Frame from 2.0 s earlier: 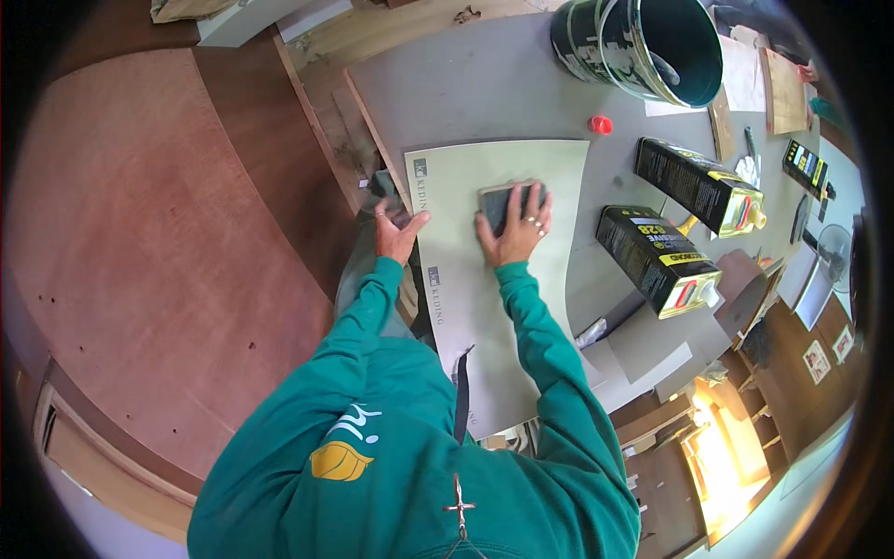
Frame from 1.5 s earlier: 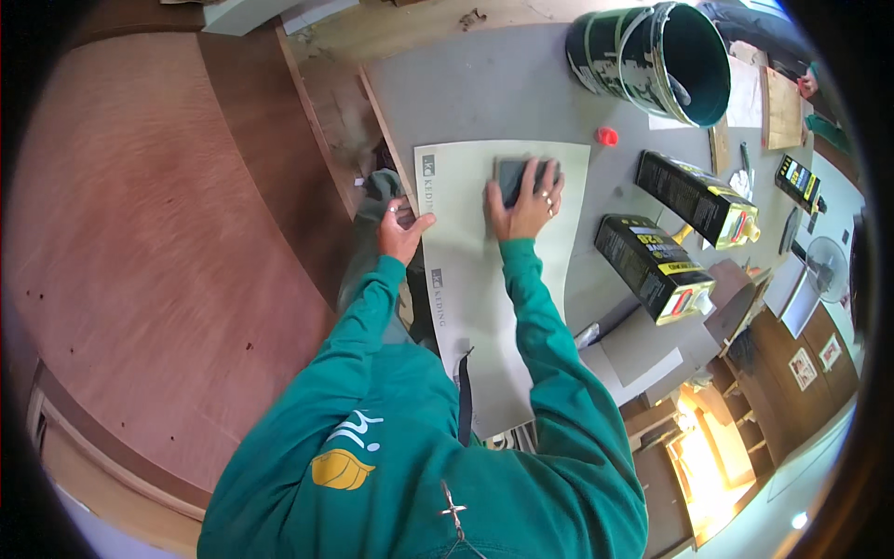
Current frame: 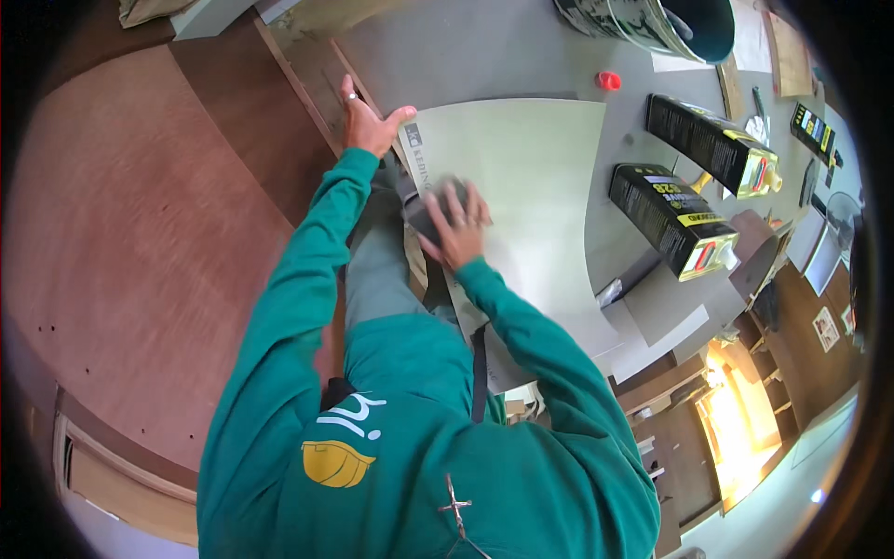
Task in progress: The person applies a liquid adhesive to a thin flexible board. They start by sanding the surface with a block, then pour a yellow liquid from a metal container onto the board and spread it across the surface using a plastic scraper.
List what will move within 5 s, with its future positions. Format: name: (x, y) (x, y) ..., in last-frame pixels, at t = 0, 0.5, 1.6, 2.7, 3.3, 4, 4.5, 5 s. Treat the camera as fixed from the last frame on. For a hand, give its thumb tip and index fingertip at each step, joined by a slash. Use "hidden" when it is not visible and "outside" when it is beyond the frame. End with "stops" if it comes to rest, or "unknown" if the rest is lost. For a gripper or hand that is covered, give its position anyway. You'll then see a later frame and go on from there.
thin flexible beige laminate board: (514, 231) (514, 231) (514, 231) (518, 265) (604, 253) (516, 254) (536, 284) (513, 268)
dark grey sanding block: (434, 208) (420, 214) (459, 193) (629, 121) stops
left hand: (414, 111)/(346, 77) (409, 107)/(341, 73) (399, 108)/(334, 78) (429, 155)/(441, 127) (425, 137)/(421, 122) (407, 149)/(415, 130) (460, 206)/(488, 146) (420, 82)/(425, 64)
right hand: (419, 237)/(427, 197) (411, 243)/(411, 203) (453, 208)/(478, 168) (540, 333)/(541, 333) (583, 357)/(579, 351) (548, 318)/(560, 317) (520, 343)/(544, 348) (526, 373)/(523, 362)

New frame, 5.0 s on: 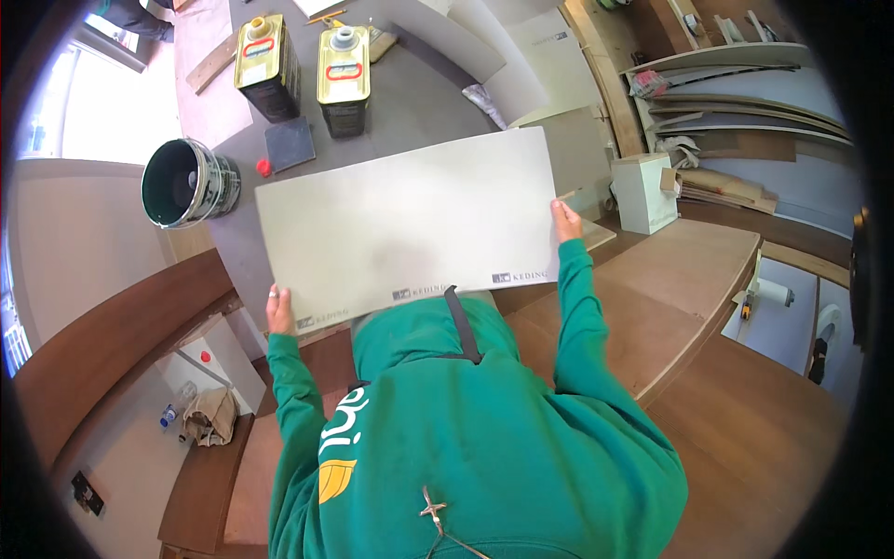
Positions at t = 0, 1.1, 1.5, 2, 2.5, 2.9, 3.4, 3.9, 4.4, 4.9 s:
thin flexible beige laminate board: (411, 226) (392, 144) (396, 16) (431, 118) (369, 215) (438, 242) (387, 269) (335, 300) (372, 294) (378, 347)
left hand: (284, 288)/(280, 279) (273, 249)/(283, 232) (198, 154)/(161, 152) (340, 150)/(353, 126) (341, 186)/(363, 159) (371, 190)/(393, 164) (408, 186)/(433, 163) (399, 190)/(429, 168) (395, 201)/(432, 181) (416, 193)/(471, 188)
right hand: (552, 200)/(547, 197) (514, 114)/(496, 109) (587, 5)/outside (523, 105)/(489, 95) (480, 149)/(464, 127) (501, 241)/(476, 160) (527, 372)/(477, 242) (517, 379)/(441, 316) (499, 377)/(387, 339) (481, 383)/(371, 315)

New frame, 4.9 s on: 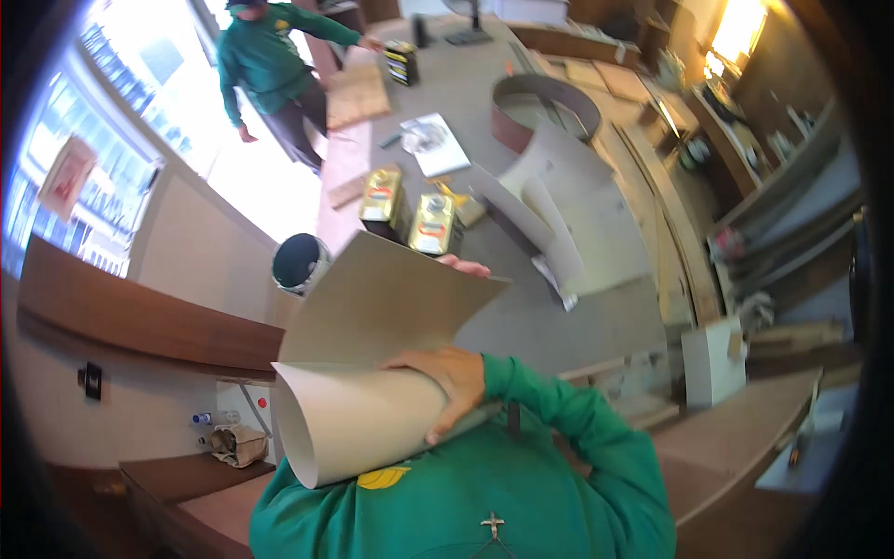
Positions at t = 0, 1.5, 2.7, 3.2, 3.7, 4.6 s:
thin flexible beige laminate board: (374, 375) (349, 416) (417, 326) (407, 329) (414, 329) (422, 337)
left hand: (437, 311)/(475, 317) (340, 334)/(354, 370) (402, 348)/(388, 322) (397, 350)/(378, 327) (398, 348)/(374, 327) (403, 347)/(383, 329)
right hand: (435, 442)/(383, 366) (392, 453)/(382, 381) (471, 315)/(455, 315) (451, 328)/(443, 322) (453, 325)/(448, 324) (461, 327)/(449, 331)

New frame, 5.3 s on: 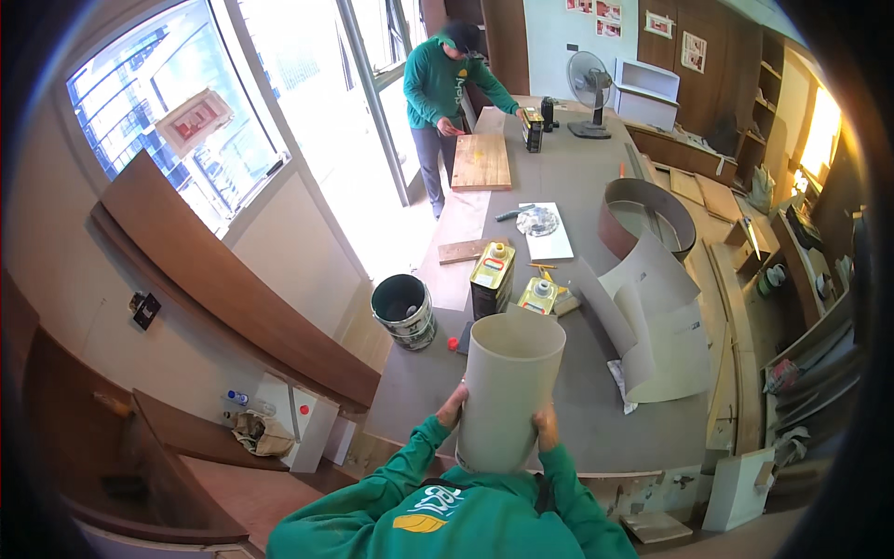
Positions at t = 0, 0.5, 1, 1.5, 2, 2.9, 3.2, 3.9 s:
thin flexible beige laminate board: (508, 394) (551, 387) (579, 379) (566, 377) (565, 428) (524, 411) stops
left hand: (463, 387)/(476, 375) (484, 377)/(510, 377) (538, 432)/(533, 402) (522, 400)/(491, 373) (472, 429)/(474, 418) (444, 436)/(437, 423) (435, 398)/(423, 384) (431, 410)/(420, 390)
right hand: (532, 416)/(535, 386) (589, 401)/(610, 378) (609, 424)/(629, 419) (583, 433)/(590, 434) (621, 481)/(624, 475) (587, 428)/(607, 409) (572, 398)/(582, 381) (529, 381)/(521, 371)

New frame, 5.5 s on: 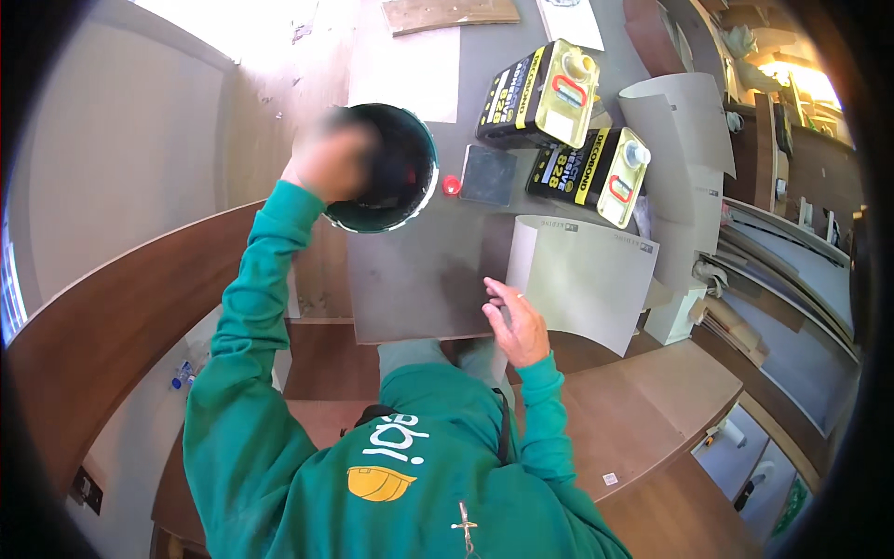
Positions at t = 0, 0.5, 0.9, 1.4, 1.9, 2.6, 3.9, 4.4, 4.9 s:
red plastic scraper: (411, 176) hidden hidden hidden hidden hidden (392, 175) (371, 182) (401, 157)
left hand: (364, 170)/(373, 150) (368, 168)/(378, 150) (362, 159)/(344, 124) (356, 146)/(333, 121) (353, 148)/(326, 126) (354, 149)/(326, 126) (353, 150)/(330, 127) (334, 151)/(308, 129) (355, 146)/(333, 124)
right hand: (487, 309)/(488, 281) (399, 195)/(397, 178) (402, 157)/(405, 151) (387, 152)/(392, 138) (373, 161)/(376, 150) (372, 142)/(378, 141) (384, 152)/(394, 147) (361, 156)/(372, 144) (418, 139)/(426, 139)

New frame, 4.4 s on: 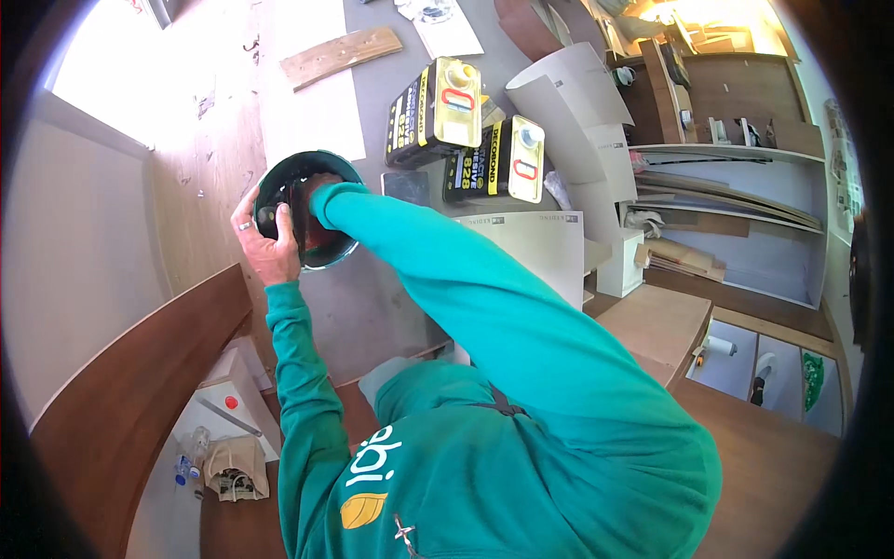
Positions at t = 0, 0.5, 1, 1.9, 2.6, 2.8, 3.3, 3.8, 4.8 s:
dark green bucket: (310, 210) (329, 204) (328, 204) (286, 271) (247, 262) (249, 268) (238, 256) (246, 246) (248, 195)
red plastic scraper: (316, 231) (345, 196) (356, 184) (318, 263) (258, 274) (261, 262) (254, 251) (257, 232) (255, 188)
left hand: (282, 205)/(255, 189) (299, 197)/(276, 180) (310, 234)/(267, 228) (285, 322)/(276, 299) (236, 306)/(227, 280) (235, 309)/(226, 283) (216, 296)/(213, 278) (230, 278)/(228, 263) (240, 215)/(236, 211)
right hand: (301, 208)/(308, 195) (353, 180)/(360, 178) (381, 173)/(385, 178) (336, 267)/(337, 261) (277, 280)/(288, 275) (284, 269)/(293, 264) (280, 257)/(282, 254) (272, 240)/(280, 239) (260, 192)/(263, 196)

